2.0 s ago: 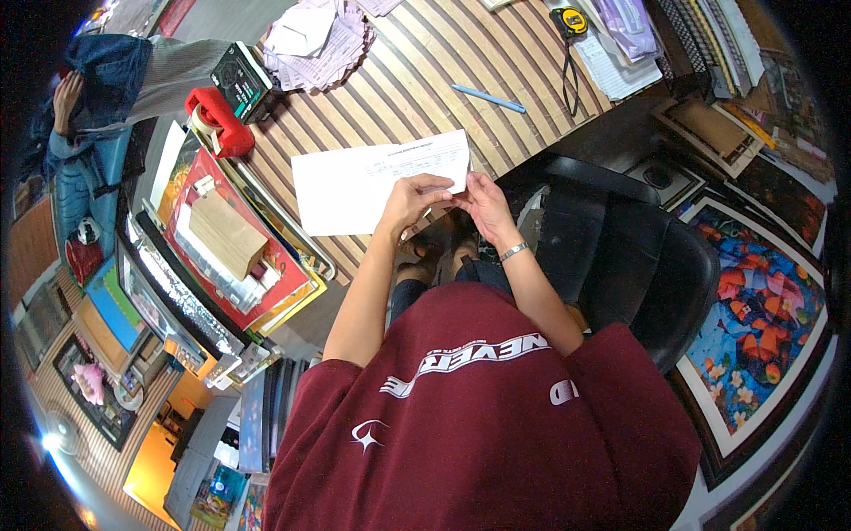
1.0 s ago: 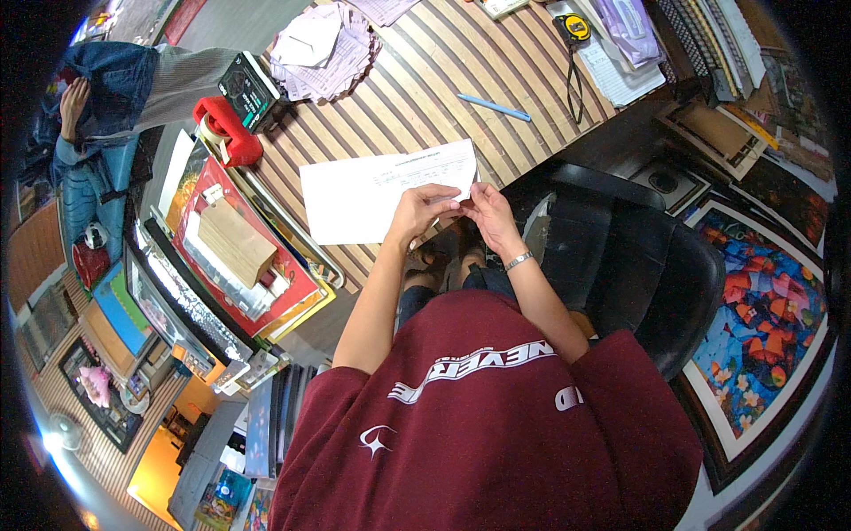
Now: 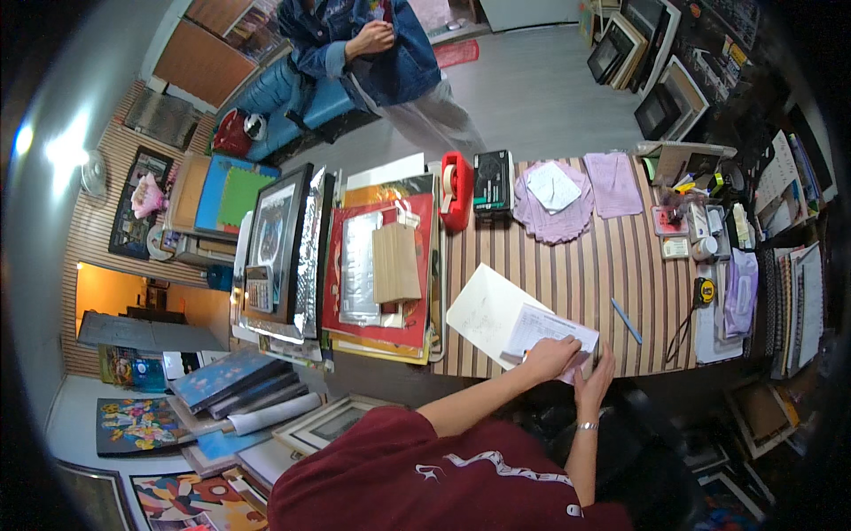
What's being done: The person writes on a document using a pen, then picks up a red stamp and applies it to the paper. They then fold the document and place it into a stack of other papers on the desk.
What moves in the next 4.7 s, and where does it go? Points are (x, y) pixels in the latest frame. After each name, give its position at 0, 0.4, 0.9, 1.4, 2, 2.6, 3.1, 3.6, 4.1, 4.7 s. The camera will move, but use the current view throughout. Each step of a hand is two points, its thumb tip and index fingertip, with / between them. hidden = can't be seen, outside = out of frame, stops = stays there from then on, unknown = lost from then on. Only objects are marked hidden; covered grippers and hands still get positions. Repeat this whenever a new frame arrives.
white receipt sheet: (551, 335) (579, 295) (571, 305) (569, 308) (577, 305) (594, 296) (620, 283) (514, 342) (453, 359) (411, 389)
left hand: (574, 356)/(575, 345) (551, 349)/(544, 332) (541, 351)/(533, 312) (541, 356)/(535, 313) (540, 356)/(535, 313) (540, 356)/(548, 314) (541, 355)/(545, 316) (503, 324)/(507, 317) (398, 306)/(413, 326) (379, 314)/(402, 330)
right hand: (584, 363)/(594, 352) (609, 311)/(612, 306) (561, 293)/(572, 289) (568, 283)/(576, 282) (577, 280)/(589, 280) (597, 265)/(608, 267) (631, 257)/(639, 257) (524, 379)/(528, 352) (469, 355)/(471, 340) (415, 378)/(423, 374)

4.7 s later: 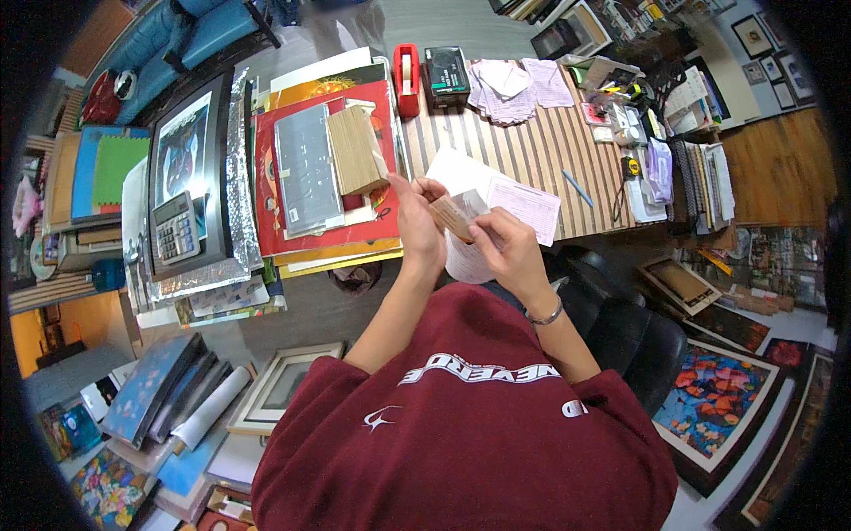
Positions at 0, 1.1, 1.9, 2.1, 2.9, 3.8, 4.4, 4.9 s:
white receipt sheet: (468, 250) (532, 195) (588, 150) (595, 145) (567, 132) (597, 128) (622, 131) (610, 140)
small business card: (452, 216) (543, 171) (590, 133) (595, 130) (564, 133) (594, 123) (622, 128) (586, 62)
lime green and black stapler: (633, 90) (633, 90) (633, 90) (633, 90) (633, 94) (674, 90) (644, 132) (626, 143)
left hand: (412, 173)/(435, 189) (534, 179)/(530, 171) (581, 137)/(576, 136) (590, 129)/(583, 126) (552, 124)/(548, 124) (587, 116)/(582, 115) (619, 127)/(619, 120) (607, 143)/(610, 126)
right hand: (474, 232)/(477, 227) (562, 174)/(565, 173) (605, 136)/(606, 134) (607, 135)/(607, 133) (621, 97)/(640, 98) (665, 92)/(668, 74) (640, 150)/(636, 120) (625, 159)/(616, 128)

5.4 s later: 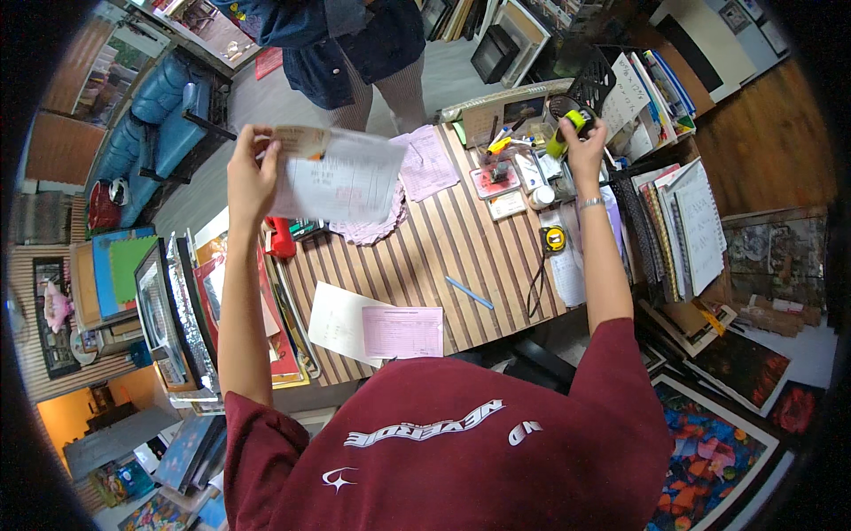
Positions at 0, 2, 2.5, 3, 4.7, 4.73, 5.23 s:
white receipt sheet: (338, 177) hidden hidden hidden (178, 61) stops
pink receipt pad: (403, 332) (403, 332) (400, 340) (330, 394) (237, 422) (239, 422) (198, 400)
left hand: (276, 147)/(271, 138) (375, 319)/(371, 302) (379, 326)/(373, 313) (312, 373)/(305, 353) (240, 418)/(243, 402) (241, 418)/(244, 402) (215, 417)/(215, 395)

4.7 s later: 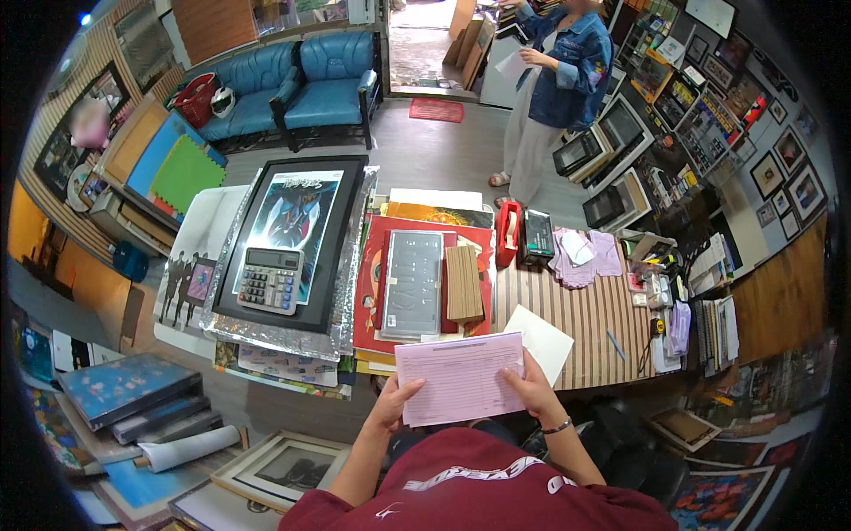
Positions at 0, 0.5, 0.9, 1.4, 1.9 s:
pink receipt pad: (461, 378) (419, 327) (356, 370) (210, 415) (132, 373)
left hand: (422, 384)/(423, 369) (391, 368)/(386, 344) (343, 416)/(340, 392) (215, 451)/(216, 436) (129, 392)/(139, 380)
right hand: (502, 370)/(504, 346) (567, 175)/(577, 142) (395, 319)/(376, 308) (205, 389)/(201, 377) (139, 364)/(143, 353)

